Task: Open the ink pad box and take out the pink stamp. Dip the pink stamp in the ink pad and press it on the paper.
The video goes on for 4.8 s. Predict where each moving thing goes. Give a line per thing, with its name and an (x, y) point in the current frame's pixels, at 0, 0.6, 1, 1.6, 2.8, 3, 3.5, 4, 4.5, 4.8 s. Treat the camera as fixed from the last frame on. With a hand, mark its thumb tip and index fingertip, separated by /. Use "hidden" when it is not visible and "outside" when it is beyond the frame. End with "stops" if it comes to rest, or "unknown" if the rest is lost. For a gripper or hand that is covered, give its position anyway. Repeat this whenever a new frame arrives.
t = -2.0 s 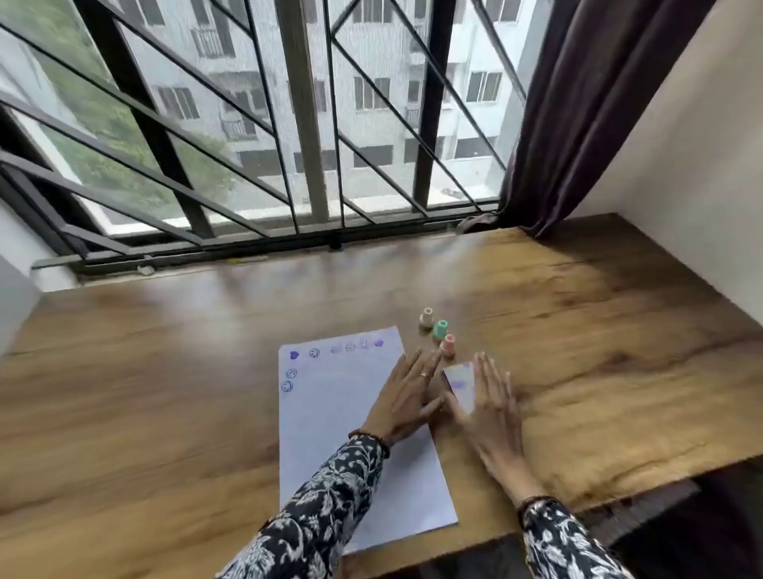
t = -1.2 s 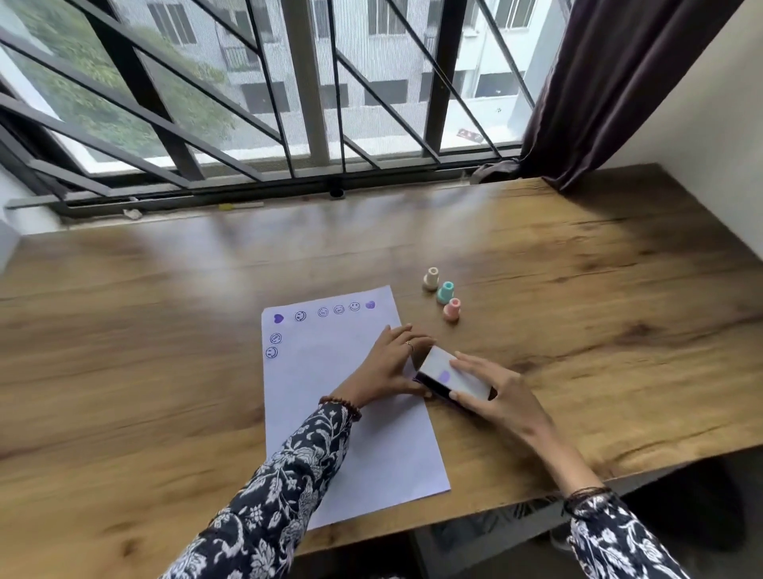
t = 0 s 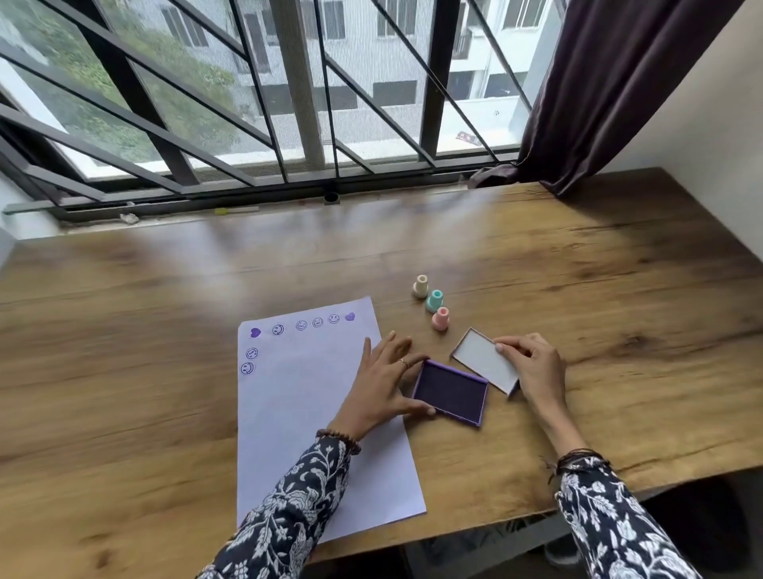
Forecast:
purple ink pad: (451, 393) (449, 390) (449, 390) (449, 390) (449, 390) (449, 390) (449, 390) (441, 376) (430, 384) (429, 386)
pink stamp: (440, 319) (440, 319) (441, 319) (426, 324) (470, 362) (475, 371) (479, 378) (476, 383) (445, 382) (440, 380)
pink stamp cap with yellow smiley: hidden hidden hidden (412, 322) (420, 334) (425, 337) (420, 342) stops
left hand: (436, 407)/(426, 348) (434, 357)/(418, 325) (440, 336)/(434, 320) (411, 322)/(426, 319) (429, 342)/(423, 321) (434, 341)/(426, 325) (432, 351)/(420, 317) (441, 402)/(415, 352) (444, 409)/(404, 374) (441, 411)/(404, 377)
right hand: (497, 346)/(494, 342) (469, 330)/(473, 319) (435, 322)/(443, 314) (422, 325)/(416, 317) (487, 368)/(466, 355) (486, 377)/(477, 367) (491, 389)/(485, 373) (487, 390)/(478, 380) (448, 372)/(451, 382) (440, 366)/(446, 375)

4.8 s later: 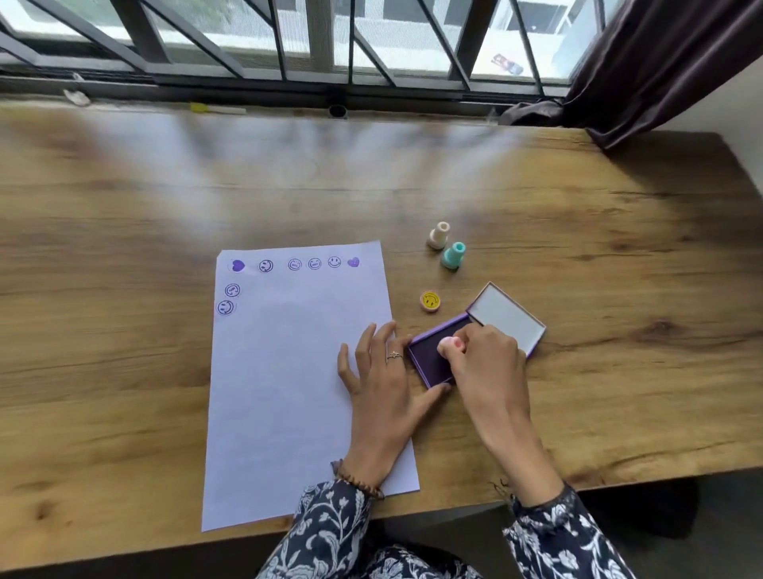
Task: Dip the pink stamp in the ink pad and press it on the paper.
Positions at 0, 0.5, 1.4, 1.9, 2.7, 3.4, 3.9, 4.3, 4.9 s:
pink stamp: (451, 346) (444, 344) (446, 334) (314, 301) (265, 286) (266, 287) (265, 286) (307, 276) (450, 317)
left hand: (446, 379)/(407, 337) (445, 381)/(408, 336) (461, 385)/(403, 311) (239, 347)/(226, 260) (239, 346)/(230, 265) (238, 346)/(233, 269) (239, 348)/(234, 268) (240, 348)/(235, 266) (347, 330)/(343, 290)
right hand: (453, 332)/(456, 341) (450, 380)/(453, 371) (451, 323)/(456, 349) (295, 297)/(303, 309) (262, 273)/(275, 284) (263, 288)/(275, 291) (260, 292)/(270, 296) (318, 265)/(302, 279) (454, 312)/(448, 325)

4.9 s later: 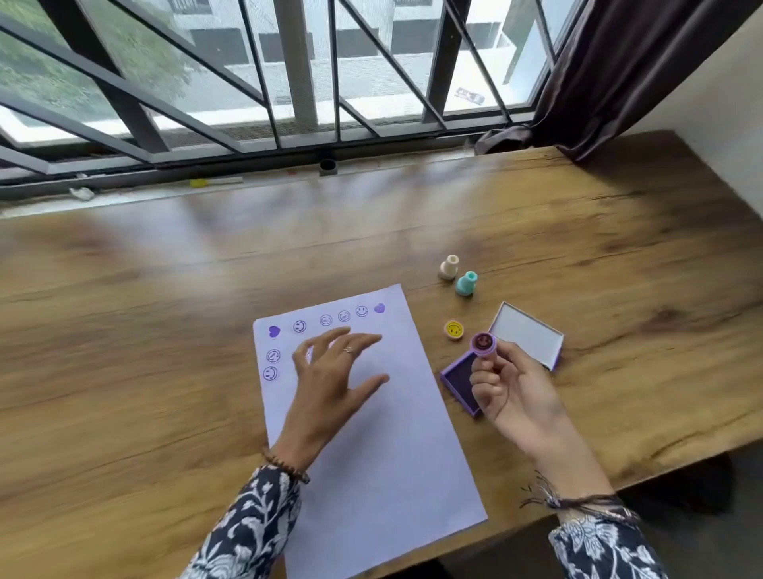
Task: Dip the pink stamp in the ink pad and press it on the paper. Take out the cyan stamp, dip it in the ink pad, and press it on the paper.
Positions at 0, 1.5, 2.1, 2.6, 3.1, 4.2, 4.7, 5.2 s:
pink stamp: (484, 345) (497, 364) (499, 372) (505, 369) (498, 355) hidden (490, 296) (490, 296)
pink stamp cap with yellow smiley: (453, 330) (468, 367) (472, 371) (479, 365) (476, 353) hidden hidden hidden
cyan stamp: (466, 283) (466, 283) (466, 283) (466, 283) (466, 283) (466, 285) (478, 321) (501, 347)
cyan stamp cap with yellow smiley: hidden hidden hidden hidden hidden hidden (467, 318) (487, 343)
left hand: (390, 374)/(379, 337) (482, 373)/(477, 354) (493, 383)/(472, 357) (497, 379)/(481, 357) (492, 371)/(477, 352) (464, 309)/(447, 291) (472, 329)/(472, 301) (503, 355)/(496, 324)
right hand: (486, 340)/(485, 353) (493, 357)/(487, 357) (496, 381)/(488, 366) (502, 384)/(497, 363) (494, 356)/(485, 350) (467, 286)/(470, 272) (485, 325)/(476, 313) (511, 341)/(480, 339)

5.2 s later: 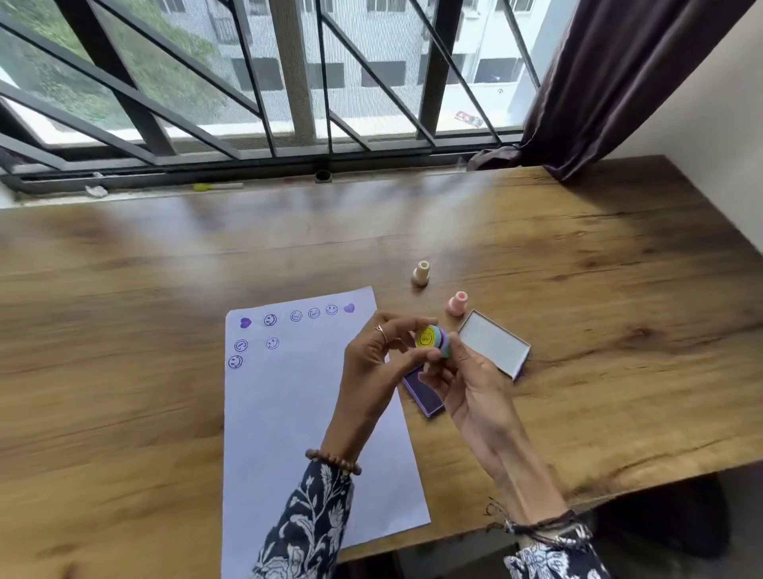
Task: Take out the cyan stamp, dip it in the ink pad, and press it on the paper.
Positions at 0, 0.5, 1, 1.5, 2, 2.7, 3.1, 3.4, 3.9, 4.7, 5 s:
cyan stamp: (442, 343) (456, 373) (431, 376) (422, 375) (419, 370) (419, 370) (419, 368) (418, 368) (404, 350) (291, 331) (292, 332)
cyan stamp cap with yellow smiley: (428, 338) (390, 357) (390, 373) (393, 381) (394, 383) (394, 383) (394, 384) (395, 383) (362, 364) (234, 347) (234, 347)
left hand: (442, 350)/(437, 320) (398, 360)/(401, 342) (402, 378)/(403, 358) (405, 389)/(414, 363) (404, 387)/(410, 362) (408, 390)/(408, 364) (407, 386)/(408, 363) (410, 390)/(410, 365) (378, 372)/(376, 341) (244, 354)/(242, 323) (244, 356)/(242, 324)
right hand: (451, 337)/(420, 333) (456, 371)/(449, 367) (427, 368)/(431, 360) (418, 376)/(422, 367) (414, 389)/(419, 371) (418, 375)/(414, 369) (414, 378)/(416, 369) (412, 377)/(415, 366) (395, 360)/(397, 347) (289, 330)/(294, 328) (289, 329)/(299, 325)

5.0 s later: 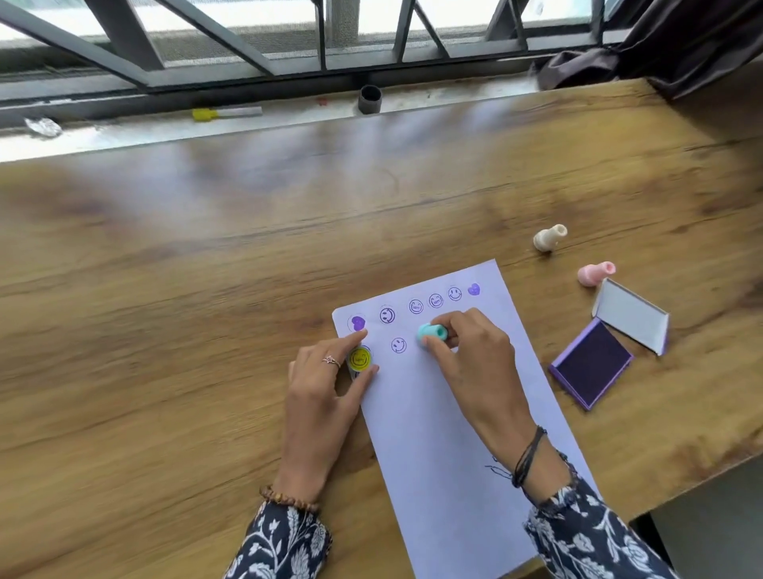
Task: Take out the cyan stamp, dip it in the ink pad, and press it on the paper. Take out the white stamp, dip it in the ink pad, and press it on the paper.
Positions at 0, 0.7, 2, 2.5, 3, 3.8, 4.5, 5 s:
cyan stamp: (432, 334) (427, 332) (422, 333) (487, 318) (552, 384) (671, 406) (599, 316) (590, 249)
cyan stamp cap with yellow smiley: (359, 358) (360, 358) (361, 360) (359, 358) (419, 372) (647, 409) (587, 318) hidden
left hand: (373, 367)/(362, 329) (371, 364)/(362, 328) (374, 368)/(366, 336) (375, 369)/(370, 335) (426, 386)/(405, 345) (673, 430)/(636, 383) (605, 337)/(600, 294) (557, 259)/(533, 229)
right hand: (426, 330)/(429, 321) (414, 340)/(422, 331) (417, 337)/(427, 327) (498, 310)/(485, 311) (575, 385)/(552, 380) (668, 412)/(663, 391) (608, 311)/(597, 306) (587, 247)/(587, 233)

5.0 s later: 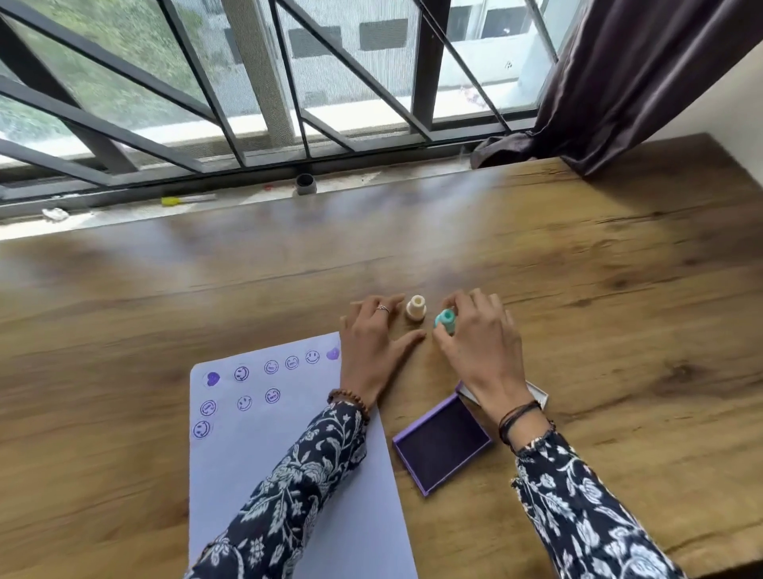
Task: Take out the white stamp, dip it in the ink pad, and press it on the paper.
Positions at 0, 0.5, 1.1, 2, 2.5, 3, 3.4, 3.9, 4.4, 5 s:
white stamp: (415, 308) (416, 328) (410, 427) (434, 448) (416, 447) (415, 443) (413, 444) (377, 433) (283, 402) (277, 388)
white stamp cap: hidden hidden (390, 431) (385, 470) (395, 473) (397, 477) (396, 477) (323, 456) (217, 423) (216, 423)
left hand: (425, 328)/(404, 298) (419, 336)/(413, 321) (405, 448)/(404, 418) (399, 492)/(393, 459) (404, 497)/(402, 463) (406, 494)/(402, 449) (405, 493)/(405, 456) (336, 471)/(327, 438) (225, 437)/(223, 408) (224, 435)/(222, 407)
right hand: (441, 318)/(447, 304) (403, 331)/(415, 297) (399, 431)/(396, 419) (430, 442)/(427, 434) (402, 448)/(405, 439) (407, 448)/(417, 443) (406, 446)/(415, 445) (375, 427)/(383, 427) (277, 395)/(282, 400) (272, 383)/(280, 383)

